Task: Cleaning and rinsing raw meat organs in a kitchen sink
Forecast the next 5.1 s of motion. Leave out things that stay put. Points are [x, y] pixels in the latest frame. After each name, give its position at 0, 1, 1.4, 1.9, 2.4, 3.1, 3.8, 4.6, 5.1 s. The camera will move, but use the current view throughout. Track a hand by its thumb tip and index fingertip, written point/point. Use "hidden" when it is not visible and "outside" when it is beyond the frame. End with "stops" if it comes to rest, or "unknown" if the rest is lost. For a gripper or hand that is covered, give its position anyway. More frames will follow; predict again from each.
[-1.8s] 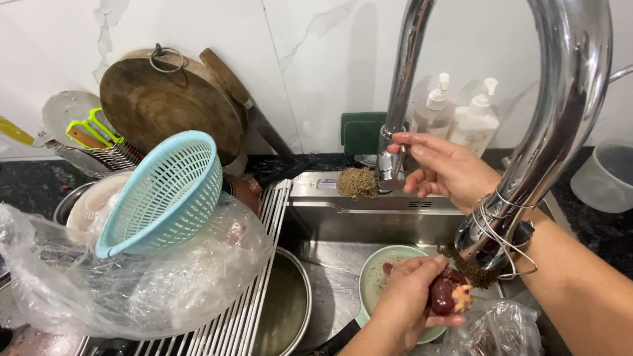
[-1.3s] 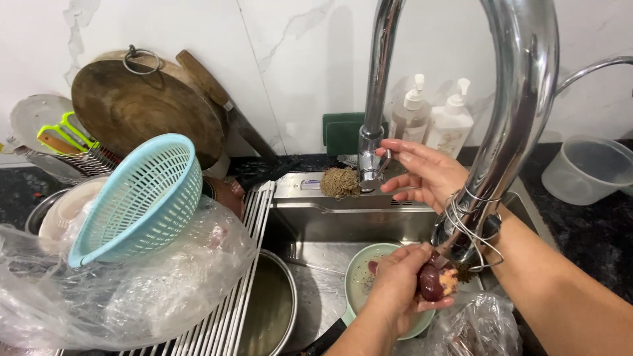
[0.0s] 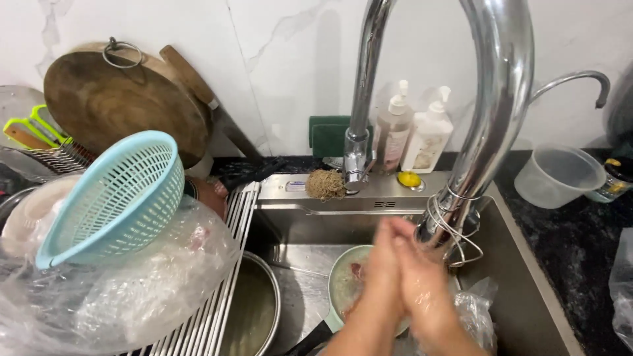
dark red raw organ meat: hidden [375, 280] [383, 284] [388, 292] [387, 298] [384, 302] [403, 289] [365, 317] [388, 294]
small strip of fat: hidden hidden hidden hidden hidden hidden hidden [342, 271] [316, 276]
left hand: [384, 222]/[413, 234] [366, 261]/[365, 272] [369, 260]/[372, 277] [371, 261]/[399, 286] [389, 262]/[388, 277] [384, 263]/[401, 288] [406, 273]/[408, 271] [358, 264]/[371, 286] [401, 298]/[403, 301]
right hand: [411, 230]/[433, 218] [384, 264]/[371, 259] [389, 261]/[386, 271] [386, 290]/[376, 273] [396, 280]/[410, 294] [406, 261]/[413, 240] [417, 278]/[425, 287] [345, 274]/[333, 283] [316, 247]/[303, 248]

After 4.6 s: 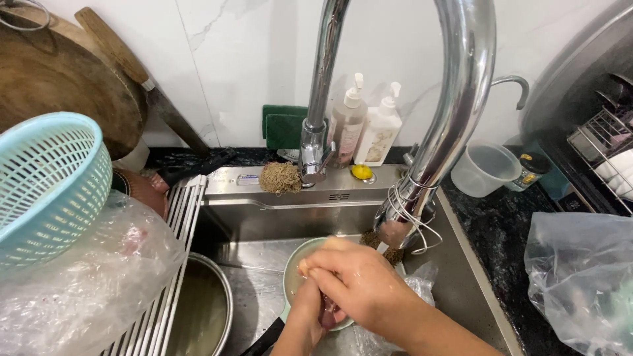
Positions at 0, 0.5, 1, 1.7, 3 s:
dark red raw organ meat: [329, 311] [350, 286] [365, 266] [374, 277] [344, 283]
small strip of fat: [305, 267] [277, 275] [253, 281] stops
left hand: [320, 259]/[334, 280] [359, 288]/[361, 291] [367, 246]/[366, 239] [381, 249]/[383, 253] [344, 259]/[342, 267]
right hand: [315, 270]/[301, 281] [278, 244]/[265, 246] [270, 262]/[251, 245] [366, 239]/[355, 236] [337, 182]/[333, 192]

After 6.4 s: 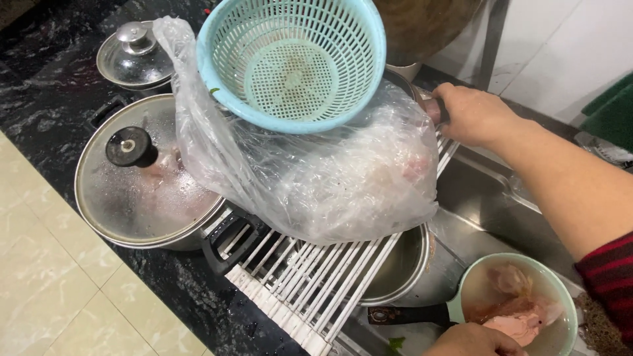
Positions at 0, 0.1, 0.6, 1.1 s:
dark red raw organ meat: hidden hidden [509, 347] [444, 289]
frying pan with black handle: [410, 97] [411, 96] [419, 99] [439, 48]
left hand: outside outside [529, 325]/[515, 327] [465, 268]/[456, 271]
right hand: [442, 133]/[437, 97] [443, 130]/[438, 96] [469, 131]/[471, 104] [519, 70]/[554, 49]

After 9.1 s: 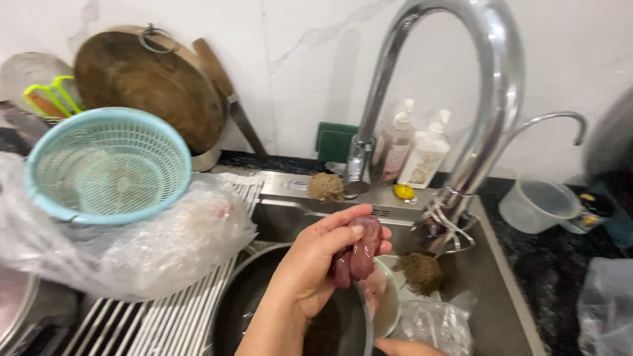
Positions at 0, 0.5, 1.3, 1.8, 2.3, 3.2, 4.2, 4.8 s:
dark red raw organ meat: [358, 250] [271, 243] [379, 291] [398, 302] [402, 291] [407, 287] [405, 290] [426, 290]
frying pan with black handle: [292, 311] outside [141, 328] stops
left hand: [358, 233]/[369, 212] [265, 226]/[279, 210] [378, 275]/[381, 261] [380, 302]/[392, 284] [401, 261]/[394, 273] [402, 260]/[404, 265] [413, 270]/[414, 270] [423, 276]/[419, 261]
right hand: outside/[343, 352] outside [400, 171]/[392, 151] [363, 153]/[354, 160] [402, 222]/[392, 209] [419, 274]/[421, 272] [413, 286]/[405, 277] [428, 285]/[414, 287]

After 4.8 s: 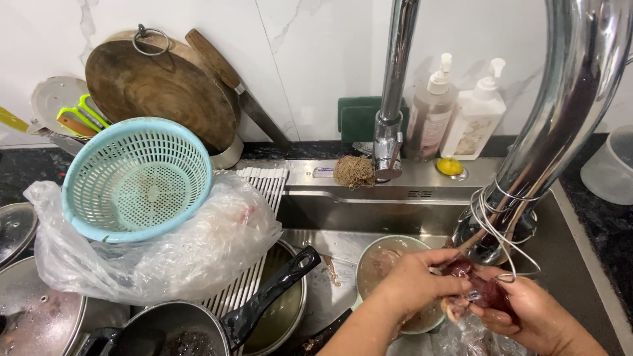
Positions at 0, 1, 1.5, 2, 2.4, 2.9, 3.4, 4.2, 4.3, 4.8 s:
dark red raw organ meat: [475, 288] [454, 283] [465, 273] [456, 264] [462, 263] [465, 265] [469, 267] [459, 266] [461, 267] [463, 274]
left hand: [468, 280]/[463, 257] [450, 271]/[439, 246] [457, 281]/[451, 277] [450, 265]/[450, 273] [448, 258]/[449, 265] [458, 267]/[451, 275] [456, 266]/[456, 262] [446, 267]/[456, 262] [448, 266]/[457, 260] [459, 270]/[463, 261]
right hand: [480, 278]/[462, 280] [479, 273]/[461, 278] [485, 257]/[490, 254] [471, 273]/[472, 273] [473, 257]/[481, 266] [465, 268]/[474, 277] [488, 258]/[482, 255] [476, 261]/[477, 276] [480, 255]/[479, 264] [471, 269]/[471, 281]

